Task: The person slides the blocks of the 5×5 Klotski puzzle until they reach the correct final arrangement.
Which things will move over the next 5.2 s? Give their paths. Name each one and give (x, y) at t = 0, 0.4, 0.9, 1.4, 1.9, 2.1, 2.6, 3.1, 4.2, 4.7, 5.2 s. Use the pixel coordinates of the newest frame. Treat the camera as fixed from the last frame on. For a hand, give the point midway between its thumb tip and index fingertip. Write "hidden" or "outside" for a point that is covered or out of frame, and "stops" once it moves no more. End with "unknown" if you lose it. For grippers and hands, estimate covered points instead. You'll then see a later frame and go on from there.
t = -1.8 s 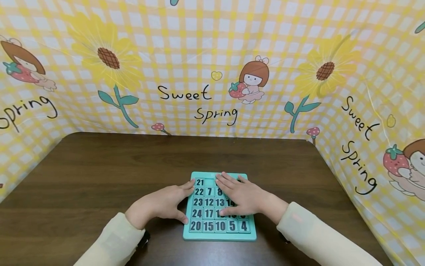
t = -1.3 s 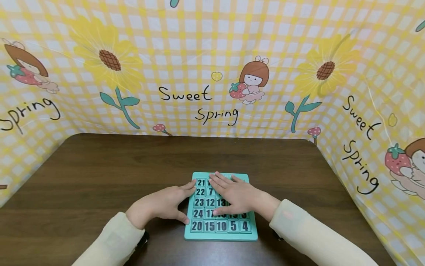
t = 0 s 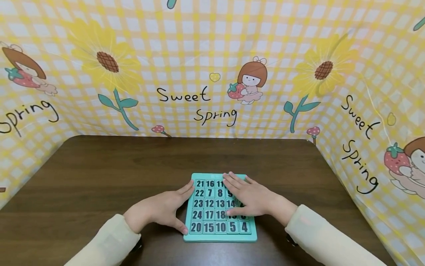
number tile 6: hidden (239, 183) (239, 183) (230, 183) stops
number tile 1: hidden (240, 193) (240, 193) (240, 193) (240, 193) (241, 193) (240, 191) hidden (239, 184) stops
number tile 2: (242, 203) (242, 203) (242, 203) (242, 203) (242, 203) (242, 203) (242, 203) (242, 203) hidden (240, 194) (240, 193)
right hand: (217, 194) (233, 194) (231, 196) (222, 196) (231, 198) (235, 206) (233, 206) unknown

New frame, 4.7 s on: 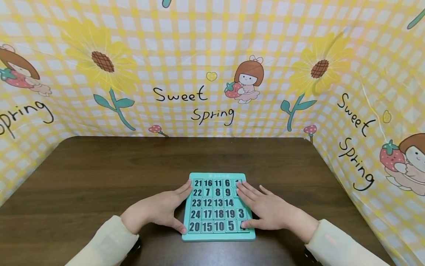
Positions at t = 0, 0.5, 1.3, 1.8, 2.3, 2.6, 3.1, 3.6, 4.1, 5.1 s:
number tile 3: (241, 214) (241, 213) (239, 202) stops
number tile 4: (242, 226) (242, 226) (242, 226) (242, 226) (242, 225) (240, 217) (240, 213) stops
number tile 5: (231, 226) (231, 226) (231, 226) (231, 226) (231, 226) (231, 226) (231, 226) (231, 226) (241, 226) hidden
right hand: (231, 205) (233, 222) (231, 217) (234, 224) (234, 236) (232, 230) (229, 226) (224, 243) (235, 243) (216, 244)

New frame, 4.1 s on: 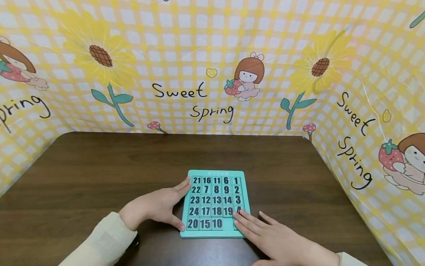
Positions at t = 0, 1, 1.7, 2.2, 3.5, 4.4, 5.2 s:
number tile 10: (217, 223) (217, 224) (229, 223) hidden hidden hidden hidden
number tile 20: (193, 223) (193, 223) (193, 223) (193, 223) (193, 223) (205, 223) hidden
right hand: (233, 241) (214, 242) (227, 241) (207, 241) (199, 244) (207, 240) (192, 232)

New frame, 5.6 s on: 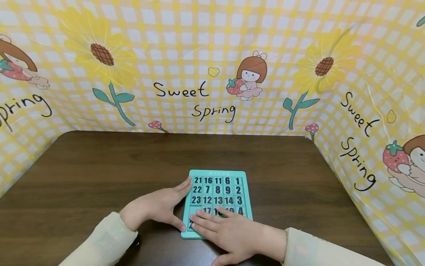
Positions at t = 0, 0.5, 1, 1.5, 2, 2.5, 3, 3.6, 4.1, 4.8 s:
number tile 21: (199, 180) (199, 180) (199, 180) (199, 180) (199, 180) (199, 180) (199, 180) (197, 184) (197, 186) (197, 190)
number tile 23: (197, 200) (196, 201) (195, 208) stops
number tile 22: (197, 190) (197, 190) (197, 190) (197, 190) (197, 193) (196, 197) stops

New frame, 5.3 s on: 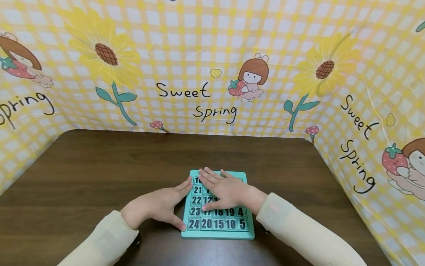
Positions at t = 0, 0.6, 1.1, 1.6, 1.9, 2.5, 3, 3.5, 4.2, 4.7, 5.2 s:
number tile 6: hidden hidden hidden (228, 180) (228, 180) (219, 181) stops
number tile 1: (238, 181) (238, 181) (238, 181) (238, 181) (238, 181) (238, 181) (238, 181) (234, 181) (229, 181) stops
number tile 2: (239, 190) (239, 190) (239, 190) (239, 190) (239, 190) (239, 190) (239, 190) (239, 190) (239, 191) (239, 186) (239, 182)

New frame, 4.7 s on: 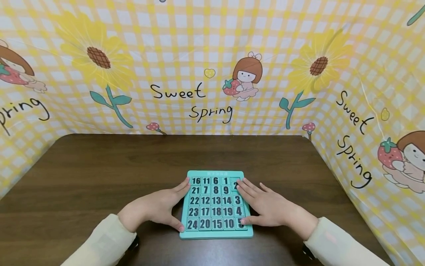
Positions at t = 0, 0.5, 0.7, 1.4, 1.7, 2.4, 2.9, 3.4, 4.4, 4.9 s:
number tile 3: (237, 200) (237, 200) (237, 200) (237, 195) (236, 191) stops
number tile 4: (238, 211) (238, 211) (238, 211) (238, 211) (238, 211) (238, 211) (238, 208) hidden hidden (237, 200)
number tile 5: (240, 224) (240, 224) (240, 224) (240, 224) (240, 224) (240, 224) (240, 224) (240, 224) (239, 212) hidden

